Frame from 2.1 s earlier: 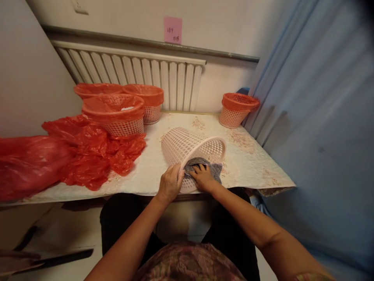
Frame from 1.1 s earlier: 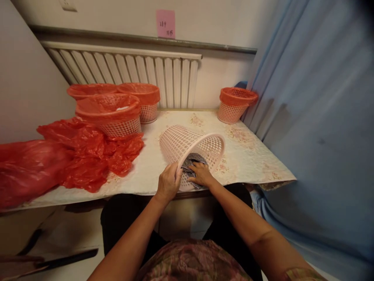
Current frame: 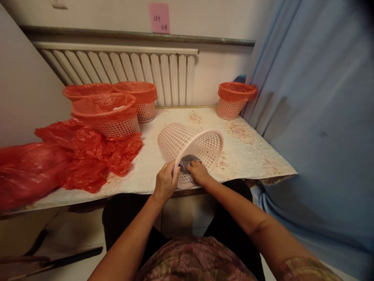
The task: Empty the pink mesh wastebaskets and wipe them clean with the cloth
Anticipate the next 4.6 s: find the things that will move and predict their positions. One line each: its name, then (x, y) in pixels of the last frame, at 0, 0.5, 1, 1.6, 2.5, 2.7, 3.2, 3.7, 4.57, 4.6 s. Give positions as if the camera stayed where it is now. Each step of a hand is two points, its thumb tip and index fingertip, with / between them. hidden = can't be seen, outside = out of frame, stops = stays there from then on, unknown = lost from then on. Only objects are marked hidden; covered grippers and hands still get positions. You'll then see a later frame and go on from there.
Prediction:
pink mesh wastebasket: (189, 150) (192, 148) (192, 148) (183, 156) (183, 154) (183, 154) (184, 154) (184, 154) (189, 150) (189, 150)
grey cleaning cloth: (189, 163) (193, 160) (192, 159) (174, 182) (177, 183) (178, 174) (187, 165) (177, 173) (174, 182) (174, 181)
left hand: (178, 168)/(179, 166) (183, 180)/(176, 171) (189, 183)/(188, 183) (168, 182)/(168, 185) (169, 180)/(168, 183) (169, 180)/(168, 184) (168, 181)/(167, 184) (167, 181)/(166, 186) (168, 177)/(167, 182) (168, 177)/(167, 182)
right hand: (189, 171)/(185, 168) (196, 167)/(191, 163) (196, 167)/(192, 162) (172, 178)/(166, 169) (174, 175)/(168, 168) (172, 163)/(169, 155) (188, 174)/(183, 172) (172, 162)/(169, 154) (173, 172)/(168, 165) (173, 170)/(168, 163)

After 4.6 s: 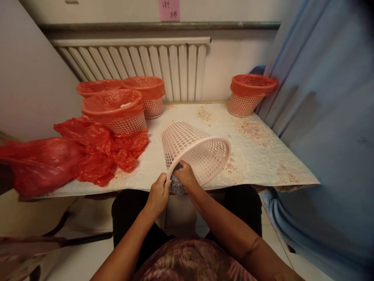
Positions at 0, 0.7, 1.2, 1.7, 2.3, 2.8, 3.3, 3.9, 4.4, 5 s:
pink mesh wastebasket: (193, 151) (193, 153) (191, 153) (184, 162) (184, 161) (183, 161) (183, 161) (185, 160) stops
grey cleaning cloth: (176, 183) (193, 163) (193, 163) (173, 186) (191, 166) (177, 194) (176, 187) (180, 176) (186, 170) (190, 167)
left hand: (170, 179)/(168, 184) (171, 181)/(171, 186) (179, 192)/(178, 188) (164, 188)/(163, 173) (170, 186)/(170, 170) (169, 188)/(169, 171) (168, 190)/(167, 174) (171, 186)/(170, 169) (171, 185)/(171, 168) (169, 195)/(163, 181)
right hand: (176, 171)/(171, 163) (195, 172)/(192, 171) (196, 173)/(191, 169) (175, 180)/(170, 171) (192, 175)/(187, 170) (170, 180)/(165, 176) (174, 185)/(170, 179) (177, 178)/(173, 171) (185, 179)/(181, 175) (194, 175)/(190, 170)

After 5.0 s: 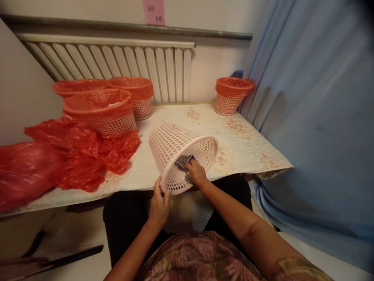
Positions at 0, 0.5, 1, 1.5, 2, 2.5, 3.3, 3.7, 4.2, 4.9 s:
pink mesh wastebasket: (182, 153) (182, 152) (181, 153) (181, 154) (182, 154) (181, 156) (180, 160) (179, 161) (180, 163) (182, 155)
grey cleaning cloth: (184, 163) (184, 163) (179, 180) (185, 164) (179, 186) (183, 170) (181, 169) (181, 170) (181, 171) (177, 184)
left hand: (168, 190)/(161, 177) (176, 191)/(176, 190) (173, 182)/(171, 182) (175, 178)/(174, 160) (175, 176)/(174, 160) (174, 179)/(174, 162) (170, 185)/(169, 168) (170, 184)/(170, 167) (170, 186)/(169, 170) (172, 190)/(167, 174)
right hand: (189, 170)/(185, 166) (189, 170)/(184, 165) (174, 169)/(170, 164) (186, 168)/(184, 167) (168, 168)/(165, 169) (186, 176)/(180, 172) (185, 178)/(180, 172) (185, 178)/(180, 171) (185, 178)/(181, 173) (171, 173)/(167, 166)

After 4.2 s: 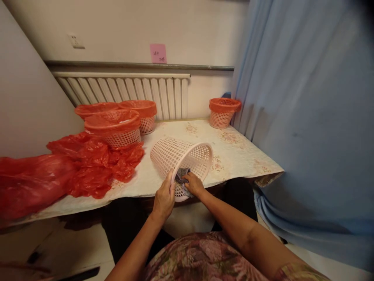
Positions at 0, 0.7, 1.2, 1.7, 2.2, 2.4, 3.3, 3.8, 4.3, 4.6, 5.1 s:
pink mesh wastebasket: (182, 164) (183, 159) (188, 153) (189, 152) (188, 154) (187, 157) (182, 154) (183, 153) (185, 151) (184, 155) (180, 153)
grey cleaning cloth: (182, 176) (179, 187) (192, 158) (185, 174) (188, 169) (187, 170) (184, 167) (178, 175) (182, 169) (182, 169) (177, 183)
left hand: (173, 183)/(172, 169) (175, 189)/(170, 175) (179, 177)/(176, 163) (180, 174)/(178, 159) (178, 178)/(174, 168) (178, 186)/(173, 185) (173, 176)/(171, 162) (174, 173)/(173, 159) (174, 169)/(172, 157) (177, 187)/(167, 177) (175, 176)/(173, 160)
right hand: (186, 183)/(182, 178) (173, 177)/(170, 171) (195, 163)/(194, 163) (178, 162)/(174, 158) (193, 173)/(188, 171) (191, 175)/(186, 171) (186, 170)/(183, 170) (171, 163)/(168, 160) (186, 172)/(182, 169) (186, 173)/(182, 169) (174, 176)/(169, 173)

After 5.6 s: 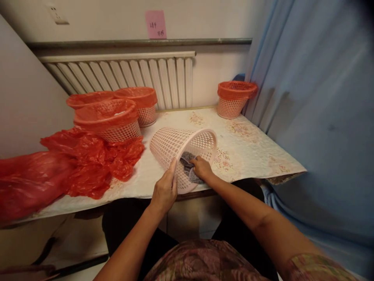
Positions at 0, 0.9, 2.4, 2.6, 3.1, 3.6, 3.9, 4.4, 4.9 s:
grey cleaning cloth: (188, 163) (184, 170) (188, 161) (188, 161) (188, 160) (179, 181) (178, 172) (188, 161) (176, 182)
left hand: (176, 177)/(175, 159) (174, 177)/(171, 161) (173, 173)/(174, 155) (174, 171)/(177, 153) (176, 170)/(177, 152) (174, 170)/(175, 153) (174, 171)/(175, 153) (182, 183)/(171, 168) (173, 187)/(164, 172)
right hand: (194, 166)/(190, 162) (190, 172)/(184, 167) (190, 167)/(191, 161) (190, 178)/(188, 165) (192, 166)/(191, 165) (169, 164)/(166, 163) (177, 175)/(174, 172) (191, 169)/(187, 164) (169, 170)/(166, 165)

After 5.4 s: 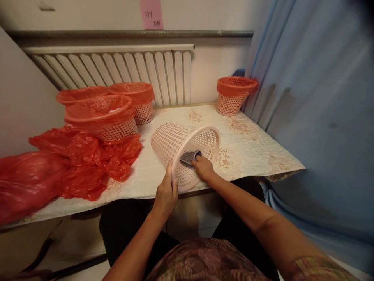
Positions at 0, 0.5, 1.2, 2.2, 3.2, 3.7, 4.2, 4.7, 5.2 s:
pink mesh wastebasket: (185, 152) (185, 152) (188, 148) (178, 157) (177, 153) (177, 155) (177, 156) (175, 159) (175, 161)
grey cleaning cloth: (189, 158) (182, 185) (188, 160) (185, 161) (181, 167) (180, 167) stops
left hand: (177, 180)/(170, 162) (176, 177)/(172, 157) (182, 180)/(172, 165) (171, 173)/(172, 155) (172, 172)/(172, 155) (165, 182)/(162, 167) (165, 184)/(162, 169) (162, 190)/(156, 175) (159, 194)/(152, 180)
right hand: (195, 166)/(192, 165) (172, 170)/(168, 166) (192, 169)/(189, 164) (190, 168)/(189, 168) (183, 175)/(180, 172) stops

